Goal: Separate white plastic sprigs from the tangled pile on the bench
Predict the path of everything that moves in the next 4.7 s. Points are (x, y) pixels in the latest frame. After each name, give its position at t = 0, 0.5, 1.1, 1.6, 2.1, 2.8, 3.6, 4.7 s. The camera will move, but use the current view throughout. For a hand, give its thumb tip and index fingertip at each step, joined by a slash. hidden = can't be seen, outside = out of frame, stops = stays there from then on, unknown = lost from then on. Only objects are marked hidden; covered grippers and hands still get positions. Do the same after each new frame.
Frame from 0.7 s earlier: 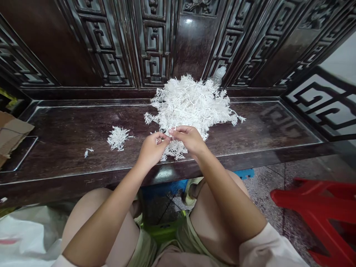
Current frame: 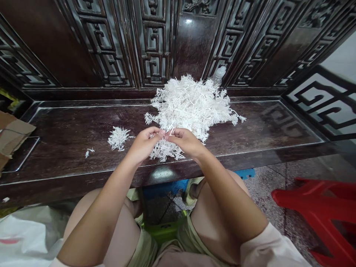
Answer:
bunch of small white plastic sprigs: (152, 135) hidden hidden (154, 142) (156, 143) (157, 143) (158, 143) hidden
left hand: (165, 131)/(166, 135) (169, 136)/(169, 142) (167, 131)/(168, 140) (154, 128)/(157, 135) (161, 132)/(161, 135) (171, 139)/(170, 145) (163, 130)/(162, 137) (166, 134)/(164, 141)
right hand: (164, 137)/(166, 140) (165, 138)/(167, 143) (173, 133)/(174, 140) (167, 135)/(168, 137) stops

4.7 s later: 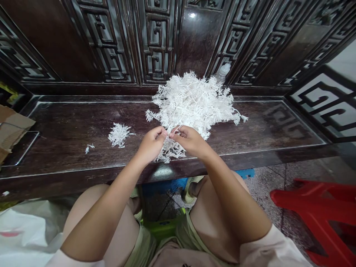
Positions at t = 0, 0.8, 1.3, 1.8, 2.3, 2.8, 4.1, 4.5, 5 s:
white plastic branch with sprigs: (171, 145) (170, 146) (169, 146) (170, 147) (171, 146) (171, 146) (178, 143) stops
bunch of small white plastic sprigs: hidden hidden (147, 131) (159, 140) hidden hidden (157, 139) stops
left hand: (168, 131)/(165, 139) (172, 133)/(169, 141) (150, 119)/(149, 127) (160, 125)/(166, 133) (174, 131)/(171, 141) (169, 136)/(166, 145) (161, 129)/(165, 132) (162, 130)/(170, 129) (156, 127)/(159, 130)
right hand: (170, 134)/(171, 136) (172, 136)/(175, 141) (176, 131)/(178, 135) (175, 131)/(176, 136) (174, 131)/(173, 135) (174, 131)/(175, 135) (182, 123)/(183, 127) (175, 128)/(175, 132) (174, 127)/(175, 131)

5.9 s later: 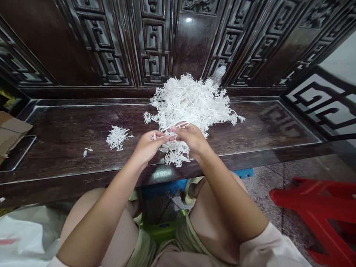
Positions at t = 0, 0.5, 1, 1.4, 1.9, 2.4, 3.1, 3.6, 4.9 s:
white plastic branch with sprigs: (175, 146) (172, 147) (172, 147) (172, 147) (173, 147) (173, 148) (173, 151) (171, 150) (163, 164)
bunch of small white plastic sprigs: (155, 137) (150, 135) (155, 136) (153, 135) (152, 134) hidden hidden hidden (145, 141)
left hand: (171, 136)/(167, 137) (161, 132)/(158, 137) (164, 135)/(163, 135) (166, 132)/(165, 135) (166, 128)/(165, 133) (168, 131)/(164, 140) (169, 132)/(169, 139) (165, 129)/(167, 135) (147, 123)/(142, 132)
right hand: (172, 126)/(174, 128) (184, 122)/(195, 110) (167, 133)/(167, 132) (169, 131)/(169, 135) (169, 130)/(167, 135) (168, 132)/(168, 136) (168, 133)/(170, 137) (168, 134)/(167, 131) (169, 126)/(169, 130)

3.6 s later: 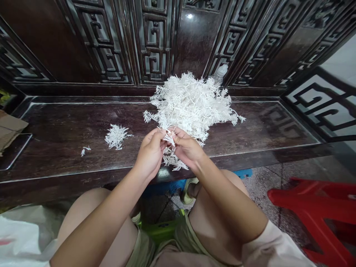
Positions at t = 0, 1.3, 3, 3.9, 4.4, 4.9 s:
white plastic branch with sprigs: (172, 151) (163, 165) (162, 163) (161, 164) (162, 163) (164, 164)
bunch of small white plastic sprigs: hidden (145, 141) (114, 133) hidden hidden hidden
left hand: (166, 129)/(168, 135) (147, 122)/(141, 132) (103, 119)/(109, 118) (162, 135)/(162, 136) (165, 138)/(162, 132) (164, 137)/(161, 139)
right hand: (169, 134)/(167, 131) (170, 126)/(170, 130) (174, 128)/(171, 131) (162, 136)/(165, 144) (163, 135)/(166, 143) (160, 140)/(161, 145)

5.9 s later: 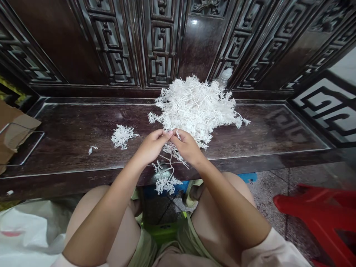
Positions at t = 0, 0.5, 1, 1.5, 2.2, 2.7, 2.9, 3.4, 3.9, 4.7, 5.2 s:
white plastic branch with sprigs: (170, 161) (168, 162) (170, 160) (167, 157) (169, 156) (169, 155) (170, 155) (173, 154) (177, 145) (173, 148) (173, 146)
bunch of small white plastic sprigs: hidden hidden (161, 131) (162, 141) hidden hidden hidden hidden hidden hidden (139, 130)
left hand: (171, 133)/(169, 140) (169, 134)/(168, 141) (165, 127)/(159, 134) (162, 134)/(164, 135) (168, 132)/(164, 141) (169, 128)/(166, 137) (173, 134)/(171, 142) (171, 132)/(171, 142) (160, 131)/(161, 140) (171, 131)/(169, 141) (142, 124)/(139, 131)
right hand: (170, 134)/(170, 141) (170, 137)/(170, 143) (178, 131)/(181, 138) (173, 132)/(172, 135) (173, 131)/(173, 137) (172, 133)/(172, 137) (174, 132)/(174, 137) (176, 131)/(176, 136) (188, 123)/(188, 129) (171, 133)/(172, 139) (190, 123)/(191, 129)

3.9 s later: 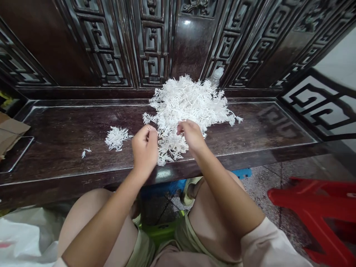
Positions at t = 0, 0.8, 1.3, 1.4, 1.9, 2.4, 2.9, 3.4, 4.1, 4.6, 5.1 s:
white plastic branch with sprigs: (171, 145) (167, 148) (167, 146) (166, 146) (166, 148) (166, 148) (155, 148) (156, 147) (165, 142) (162, 143) (161, 144)
bunch of small white plastic sprigs: hidden hidden (132, 131) (143, 135) (130, 136) (120, 136) (112, 136) hidden hidden hidden hidden
left hand: (154, 131)/(155, 140) (165, 131)/(163, 141) (136, 125)/(132, 132) (142, 127)/(140, 131) (166, 131)/(164, 138) (154, 125)/(151, 135) (114, 129)/(114, 131) (125, 123)/(128, 125) (173, 146)/(171, 141) (165, 138)/(162, 134) (155, 138)/(157, 142)
right hand: (181, 123)/(181, 128) (165, 133)/(166, 138) (184, 122)/(185, 128) (177, 126)/(179, 131) (165, 133)/(168, 140) (171, 130)/(173, 134) (167, 133)/(167, 137) (169, 130)/(170, 133) (168, 126)/(163, 126) (165, 129)/(165, 133) (170, 126)/(169, 128)

